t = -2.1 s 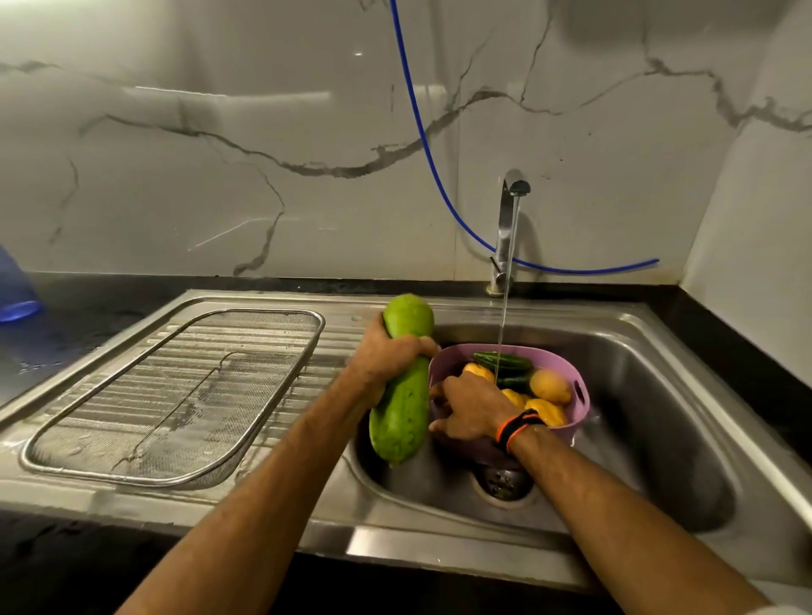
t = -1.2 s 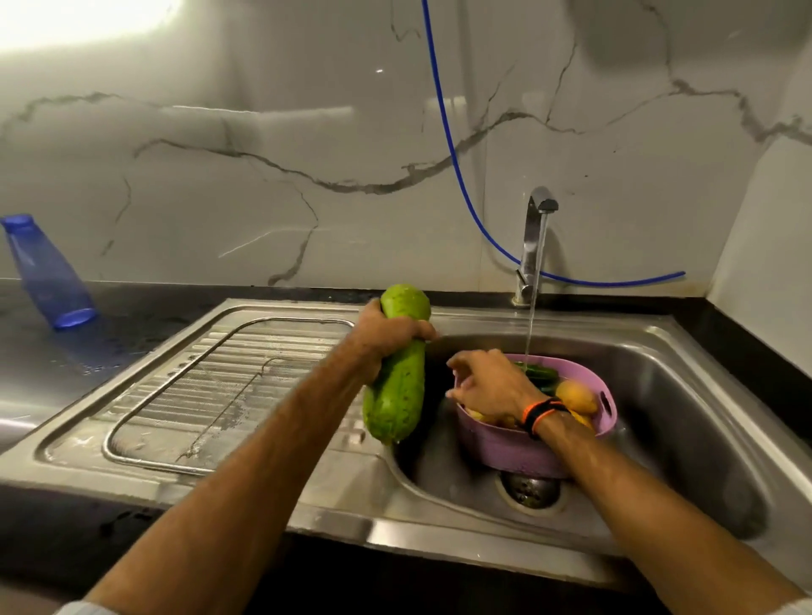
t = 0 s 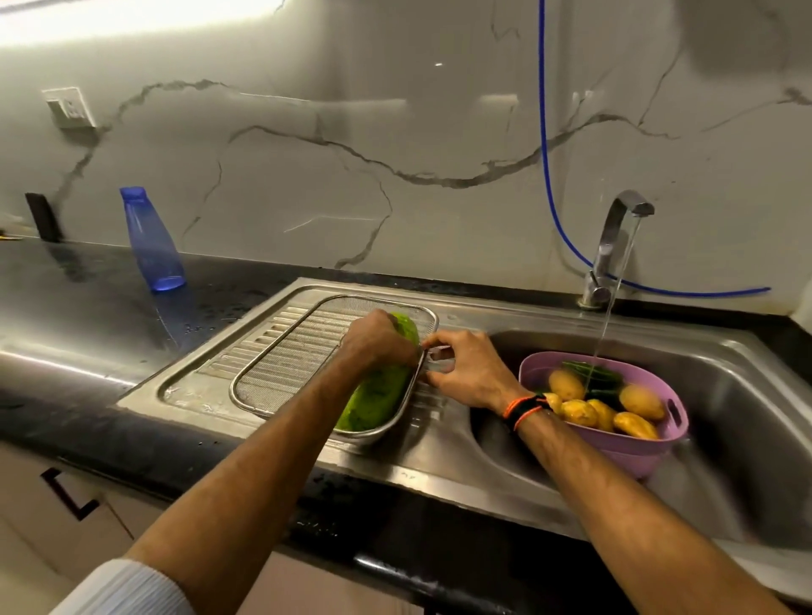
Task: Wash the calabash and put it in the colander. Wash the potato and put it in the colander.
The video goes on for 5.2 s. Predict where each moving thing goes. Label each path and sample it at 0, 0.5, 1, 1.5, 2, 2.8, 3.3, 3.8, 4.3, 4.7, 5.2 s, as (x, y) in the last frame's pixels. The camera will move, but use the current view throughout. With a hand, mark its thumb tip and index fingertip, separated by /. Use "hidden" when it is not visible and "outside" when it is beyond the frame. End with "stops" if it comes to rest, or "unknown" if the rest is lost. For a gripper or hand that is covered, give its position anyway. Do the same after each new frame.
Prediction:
yellow potato: (551, 403) (551, 403) (551, 403) hidden hidden (598, 359) (593, 344) (601, 340) (600, 338) (608, 339) (600, 337)
left hand: (416, 354)/(389, 325) (420, 346)/(398, 311) (551, 386)/(536, 357) (565, 408)/(553, 392) (563, 406)/(550, 395) (591, 356)/(591, 359) (586, 353)/(589, 338) (592, 343)/(595, 336) (587, 340)/(592, 332) (604, 350)/(606, 332) (595, 346)/(588, 328)
right hand: (422, 373)/(418, 347) (438, 372)/(442, 329) (592, 384)/(598, 354) (599, 412)/(602, 390) (606, 414)/(604, 394) (614, 390)/(617, 365) (592, 335)/(598, 321) (594, 328)/(603, 314) (590, 326)/(606, 312) (599, 327)/(608, 313) (593, 330)/(604, 315)

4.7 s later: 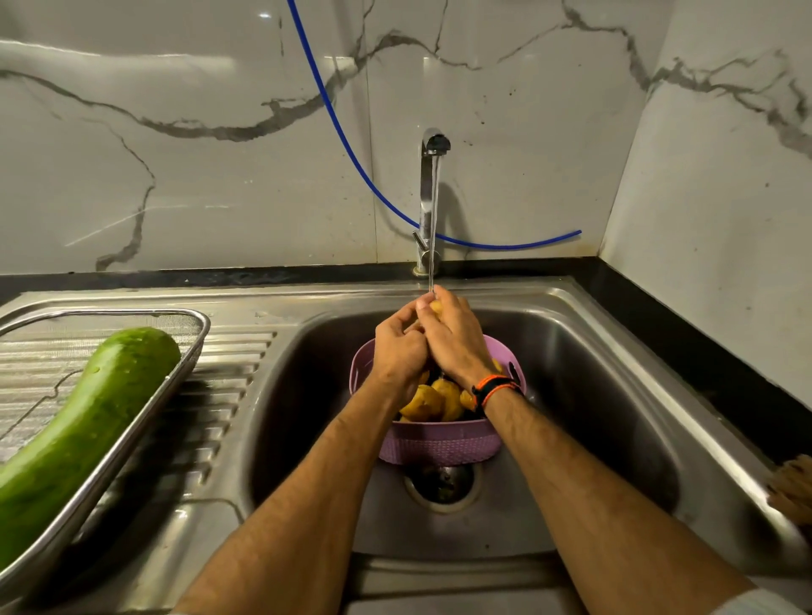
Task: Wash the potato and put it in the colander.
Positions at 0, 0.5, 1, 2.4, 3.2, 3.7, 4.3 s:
yellow potato: (431, 312) (422, 311) (419, 310) (428, 307) (412, 306) (415, 308) (426, 309)
left hand: (433, 325)/(434, 302) (424, 321)/(416, 301) (433, 315)/(412, 293) (435, 318)/(434, 302) (421, 317)/(408, 292) (427, 317)/(415, 293) (421, 319)/(431, 308)
right hand: (422, 298)/(434, 279) (414, 303)/(429, 282) (417, 295)/(433, 278) (410, 292)/(434, 277) (391, 307)/(420, 276) (396, 304)/(422, 280) (410, 302)/(433, 281)

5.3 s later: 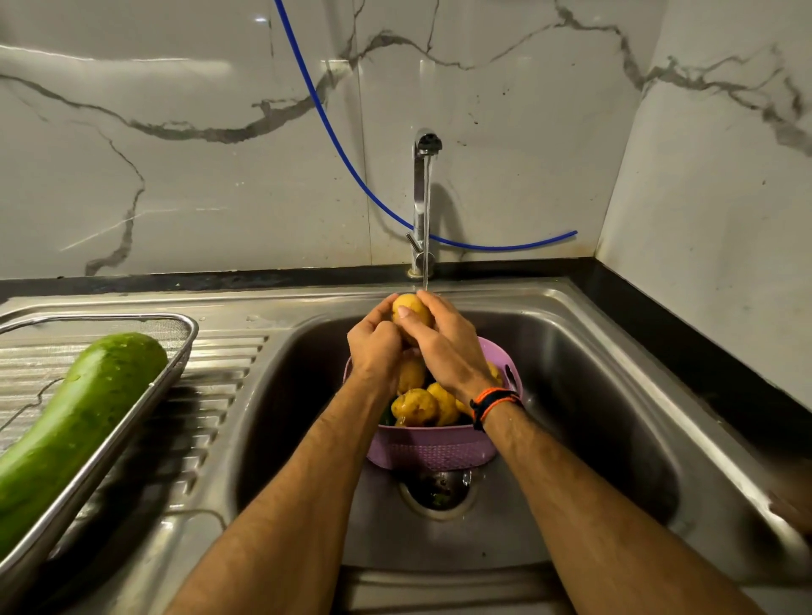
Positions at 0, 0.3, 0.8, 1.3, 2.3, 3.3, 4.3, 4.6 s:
left hand: (397, 323)/(403, 300) (396, 324)/(401, 303) (411, 329)/(413, 308) (415, 319)/(414, 311) (419, 317)/(402, 301) (399, 310)/(410, 305) (408, 314)/(418, 316) (412, 327)/(414, 322)

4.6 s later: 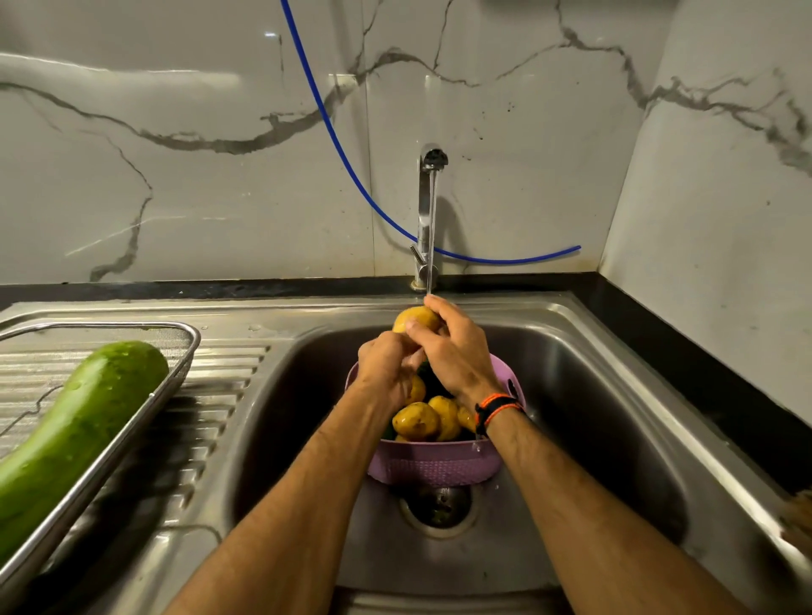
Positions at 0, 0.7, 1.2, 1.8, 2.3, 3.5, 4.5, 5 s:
left hand: (414, 340)/(417, 335) (419, 323)/(424, 316) (418, 325)/(421, 323) (422, 324)/(413, 311) (424, 329)/(422, 312) (413, 332)/(422, 316) (419, 339)/(426, 315) (416, 329)/(423, 322)
right hand: (407, 322)/(422, 295) (407, 341)/(418, 296) (410, 345)/(415, 302) (413, 352)/(418, 303) (420, 353)/(422, 301) (407, 345)/(422, 301) (416, 357)/(422, 303) (417, 353)/(425, 305)

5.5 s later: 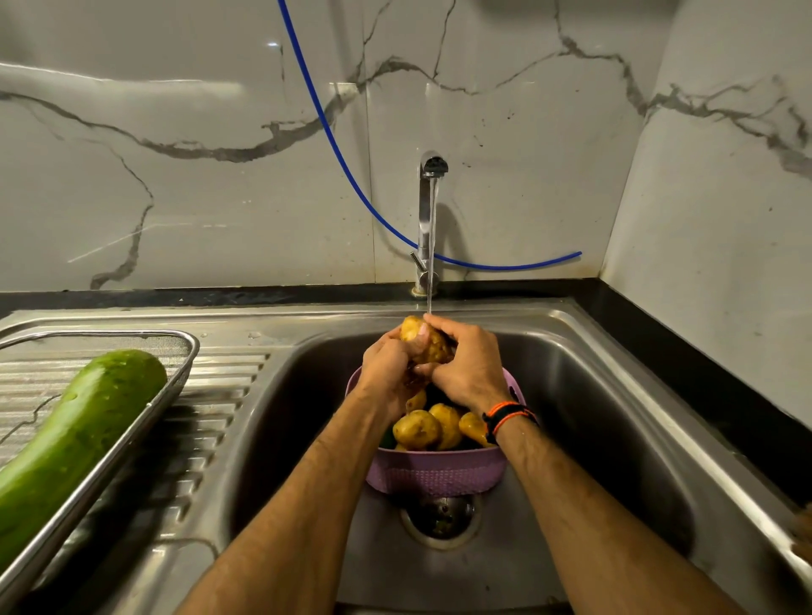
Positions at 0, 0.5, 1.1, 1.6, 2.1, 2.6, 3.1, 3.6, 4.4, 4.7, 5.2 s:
left hand: (424, 340)/(426, 330) (434, 339)/(427, 331) (429, 335)/(408, 324) (418, 330)/(424, 331) (437, 339)/(415, 320) (436, 344)/(425, 321) (425, 348)/(411, 328) (432, 353)/(416, 329) (421, 338)/(422, 324) (423, 348)/(429, 328) (426, 345)/(434, 323)
right hand: (417, 367)/(428, 313) (413, 361)/(428, 309) (421, 349)/(431, 309) (417, 355)/(434, 304) (423, 347)/(429, 307) (429, 362)/(433, 311) (413, 362)/(440, 320) (425, 367)/(437, 317) (435, 312)/(414, 319) (418, 319)/(398, 330) (416, 313)/(396, 329)

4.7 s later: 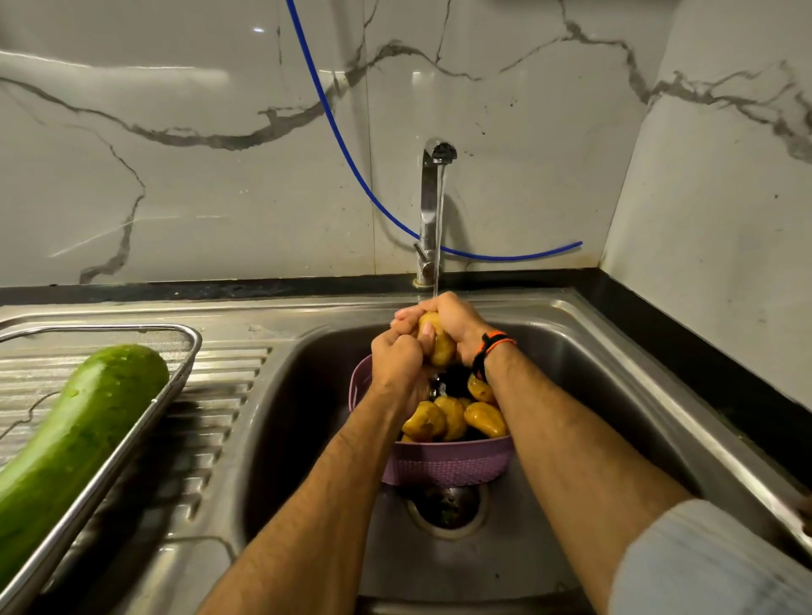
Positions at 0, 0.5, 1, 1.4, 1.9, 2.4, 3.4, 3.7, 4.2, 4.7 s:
yellow potato: (436, 339) (439, 337) (431, 338) (427, 342) (344, 383) (324, 345) (19, 358) (13, 359) (26, 401) hidden
left hand: (429, 340)/(434, 319) (432, 337)/(439, 314) (416, 330)/(419, 320) (436, 323)/(431, 317) (373, 398)/(364, 383) (354, 368)/(340, 335) (55, 388)/(43, 357) (49, 368)/(19, 344) (31, 406)/(35, 371) (139, 324)/(135, 286)
right hand: (422, 311)/(402, 322) (420, 304)/(399, 320) (440, 311)/(428, 324) (452, 325)/(432, 322) (383, 420)/(374, 418) (376, 455)/(373, 434) (110, 386)/(95, 355) (81, 394)/(78, 365) (86, 396)/(80, 376) (241, 351)/(238, 324)

